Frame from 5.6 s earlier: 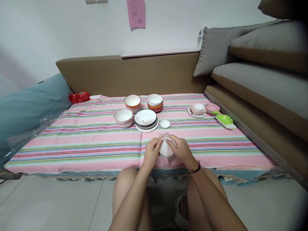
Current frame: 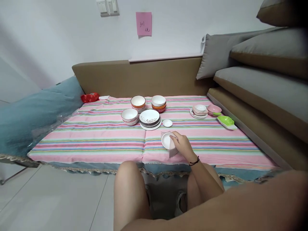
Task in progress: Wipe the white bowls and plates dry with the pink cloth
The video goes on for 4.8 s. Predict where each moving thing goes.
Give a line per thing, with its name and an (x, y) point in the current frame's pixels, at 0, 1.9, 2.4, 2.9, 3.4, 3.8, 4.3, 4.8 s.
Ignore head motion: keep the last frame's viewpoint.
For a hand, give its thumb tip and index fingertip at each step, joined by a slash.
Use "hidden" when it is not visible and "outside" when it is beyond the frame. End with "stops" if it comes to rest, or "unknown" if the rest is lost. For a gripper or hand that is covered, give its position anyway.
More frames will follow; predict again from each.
small white dish: (168, 141) (167, 141) (169, 141) (170, 138) (173, 132) (169, 138) (169, 136) (169, 135)
pink cloth: (173, 149) (173, 149) (174, 149) (173, 147) (170, 142) stops
right hand: (171, 136)/(169, 135) (171, 135)/(168, 135) (173, 136)/(170, 135) (175, 133)/(173, 135) (177, 129)/(179, 136) (172, 133)/(172, 136) (173, 132)/(175, 138) (173, 129)/(175, 137)

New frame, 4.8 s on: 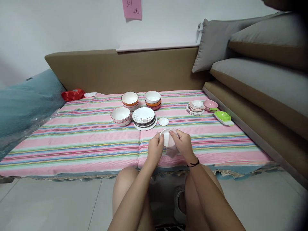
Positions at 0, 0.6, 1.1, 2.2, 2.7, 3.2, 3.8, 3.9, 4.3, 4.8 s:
small white dish: (167, 138) (166, 138) (167, 140) (167, 145) (167, 136) (166, 139) (165, 141) (166, 139) stops
pink cloth: (171, 146) (168, 146) (173, 139) (174, 151) (174, 149) (172, 149) (172, 150) (172, 149) stops
left hand: (163, 135)/(166, 139) (163, 133)/(166, 133) (164, 134)/(167, 136) (164, 138)/(167, 138) (166, 138)/(163, 133) (162, 134)/(163, 134) (162, 134)/(164, 133) (161, 133)/(161, 129) stops
right hand: (171, 132)/(174, 140) (173, 133)/(175, 129) (177, 132)/(171, 128) (168, 137)/(168, 141) (174, 133)/(173, 133) (171, 135)/(171, 138) (170, 135)/(172, 141) (171, 134)/(171, 138) (171, 135)/(170, 134) (172, 134)/(173, 140)

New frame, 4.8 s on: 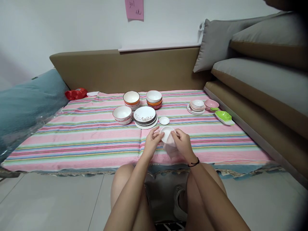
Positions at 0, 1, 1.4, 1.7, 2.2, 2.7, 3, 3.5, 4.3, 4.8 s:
left hand: (165, 133)/(163, 129) (164, 133)/(164, 134) (165, 134)/(164, 136) (165, 134)/(164, 133) stops
right hand: (172, 132)/(174, 138) (171, 132)/(173, 139) (170, 133)/(168, 133) (173, 131)/(172, 134) (173, 131)/(174, 136) (172, 131)/(176, 139) (170, 133)/(172, 138) (171, 133)/(171, 134) (171, 133)/(169, 132) (171, 133)/(177, 128)

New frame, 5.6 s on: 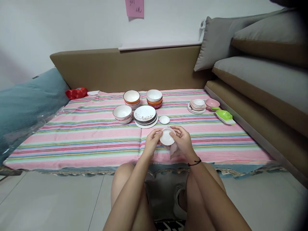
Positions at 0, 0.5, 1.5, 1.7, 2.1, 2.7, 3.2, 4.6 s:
pink cloth: (174, 148) (172, 149) (166, 135) (170, 137) (167, 137) (169, 138) stops
right hand: (170, 133)/(170, 128) (170, 133)/(169, 137) (171, 133)/(166, 131) (173, 131)/(172, 126) (170, 135)/(167, 134) (170, 134)/(169, 132) (170, 134)/(169, 131) (165, 139)/(166, 130)

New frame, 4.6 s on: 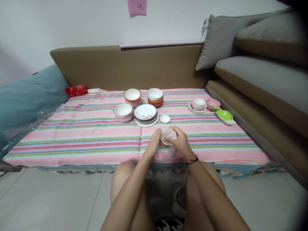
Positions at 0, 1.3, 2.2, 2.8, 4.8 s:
small white dish: (167, 136) (161, 138) (149, 130) (149, 129) hidden
pink cloth: (169, 139) (164, 143) (177, 127) (212, 115) (167, 135)
left hand: (162, 129)/(165, 132) (157, 131)/(156, 133) (144, 130)/(147, 131) (144, 128)/(147, 130) (170, 139)/(174, 132)
right hand: (165, 137)/(167, 129) (160, 132)/(160, 133) (191, 114)/(182, 114) (227, 114)/(218, 108) unknown

